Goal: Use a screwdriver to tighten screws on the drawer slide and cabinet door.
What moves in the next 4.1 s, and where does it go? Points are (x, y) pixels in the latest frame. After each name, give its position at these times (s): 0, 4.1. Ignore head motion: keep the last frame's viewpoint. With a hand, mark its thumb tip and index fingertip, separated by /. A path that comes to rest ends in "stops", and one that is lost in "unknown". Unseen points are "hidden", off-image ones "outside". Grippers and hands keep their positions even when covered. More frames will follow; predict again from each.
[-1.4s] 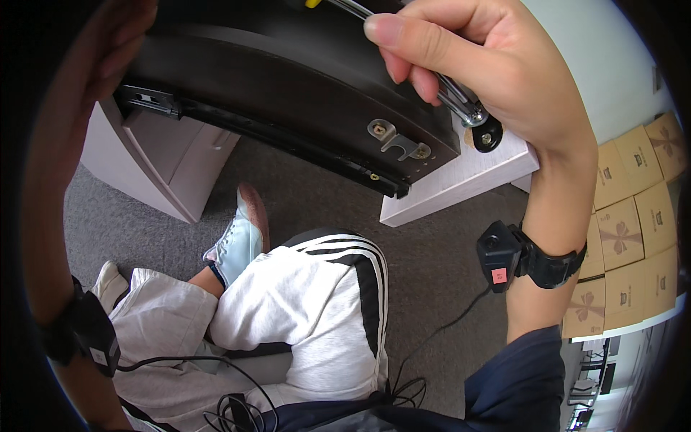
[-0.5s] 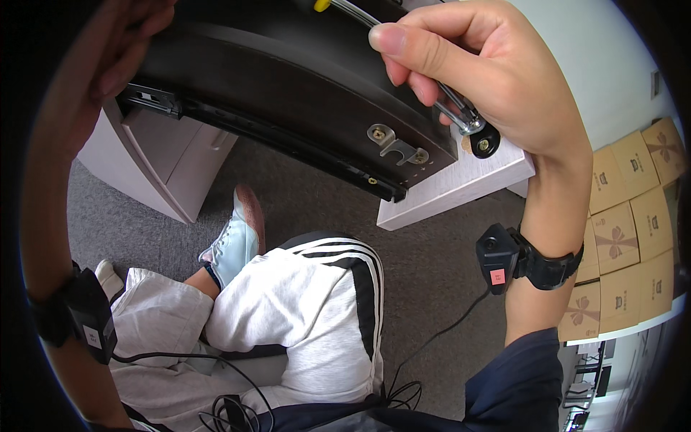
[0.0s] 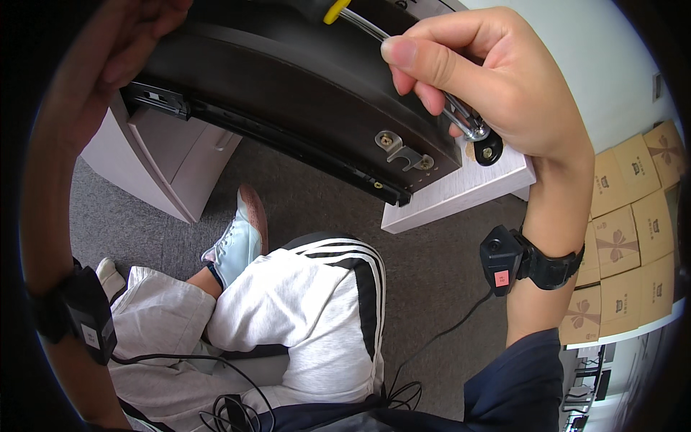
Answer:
black and yellow screwdriver: (336, 11) (162, 243)

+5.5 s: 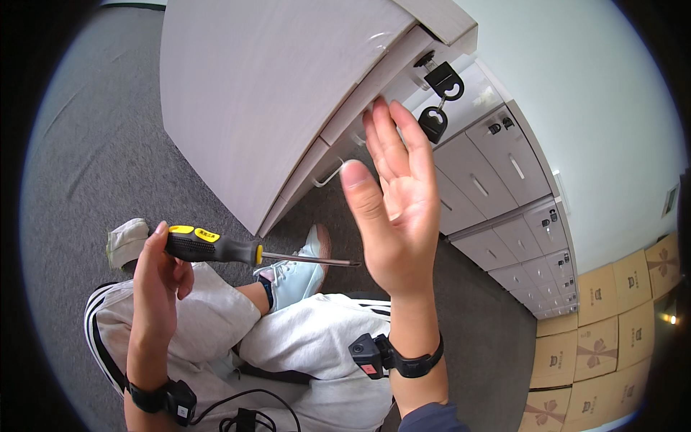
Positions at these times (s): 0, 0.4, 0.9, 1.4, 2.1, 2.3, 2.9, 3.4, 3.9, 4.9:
black and yellow screwdriver: (250, 254) (221, 195) (155, 147) (120, 227) (153, 257) (153, 257) (153, 257) (153, 257) hidden hidden
drawer with lock and keys: (399, 81) (384, 55) stops
drawer without lock, with brown sides: (318, 162) (318, 162) (318, 162) (318, 162) (318, 162) (318, 162) (351, 131) (378, 159) (372, 147) (372, 147)
left hand: (158, 219)/(173, 251) (125, 206)/(145, 236) (108, 212)/(137, 225) (103, 221)/(119, 243) (250, 260)/(248, 266) (241, 254)/(241, 259) (241, 240)/(242, 246) (237, 243)/(234, 245) (174, 240)/(161, 225) (140, 235)/(136, 227)
right hand: (352, 177)/(394, 116) (306, 203)/(340, 164) (294, 170)/(336, 144) (271, 160)/(352, 125) (284, 150)/(347, 113) (346, 135)/(359, 122) (390, 119)/(376, 116) (429, 187)/(421, 178) (325, 238)/(321, 239) (308, 216)/(296, 221)

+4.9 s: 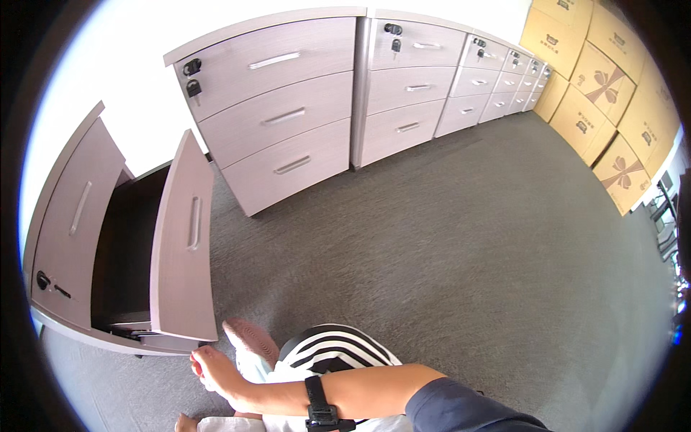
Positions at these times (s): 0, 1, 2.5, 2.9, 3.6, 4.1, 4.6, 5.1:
black and yellow screwdriver: hidden (202, 427) (194, 412) (204, 407) (204, 399) (203, 396) stops
left hand: (198, 421)/(192, 419) outside outside/(178, 430) outside outside outside/(186, 428) outside outside
right hand: (193, 346)/(192, 358) (199, 397)/(215, 421) (153, 399)/(161, 415) (167, 383)/(173, 403) (167, 379)/(169, 396) (168, 373)/(172, 393) (166, 368)/(165, 389) (167, 417)/(175, 406)

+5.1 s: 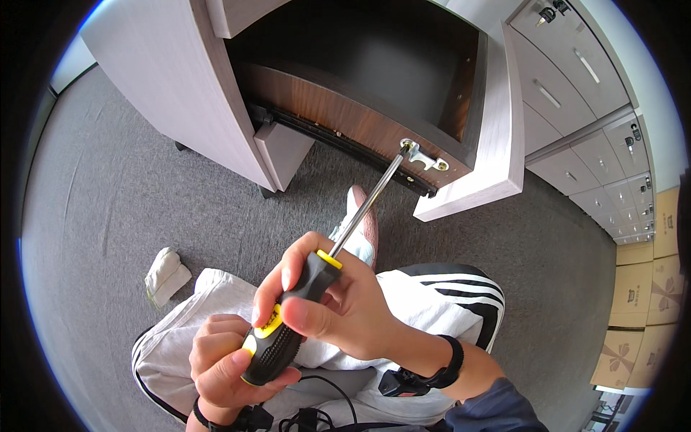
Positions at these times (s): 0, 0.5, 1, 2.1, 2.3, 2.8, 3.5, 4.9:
black and yellow screwdriver: (324, 267) (331, 266) (338, 265) (346, 271) (353, 275) (359, 271) (367, 271) (335, 284)
left hand: (303, 369)/(241, 349) (301, 363)/(248, 349) (311, 374)/(248, 348) (315, 391)/(249, 351) (329, 396)/(272, 359) (320, 375)/(280, 362) (340, 385)/(281, 360) (309, 390)/(311, 395)
right hand: (291, 308)/(291, 277) (301, 336)/(264, 289) (311, 350)/(277, 304) (333, 342)/(273, 305) (347, 348)/(286, 321) (334, 333)/(290, 307) (326, 360)/(299, 304) (342, 366)/(304, 333)

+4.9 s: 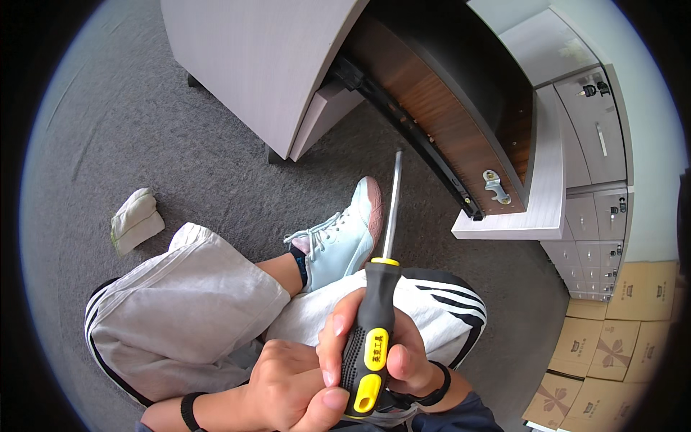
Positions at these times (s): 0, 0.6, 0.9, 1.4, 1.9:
black and yellow screwdriver: (383, 270) (404, 252) (397, 255) (406, 250) (401, 254)
left hand: (332, 384)/(319, 390) (334, 378)/(318, 383) (348, 392)/(330, 391) (353, 401)/(324, 386) (355, 410)/(324, 394)
right hand: (411, 356)/(336, 320) (420, 320)/(332, 280) (427, 326)/(344, 285) (433, 317)/(358, 283) (446, 326)/(353, 310)

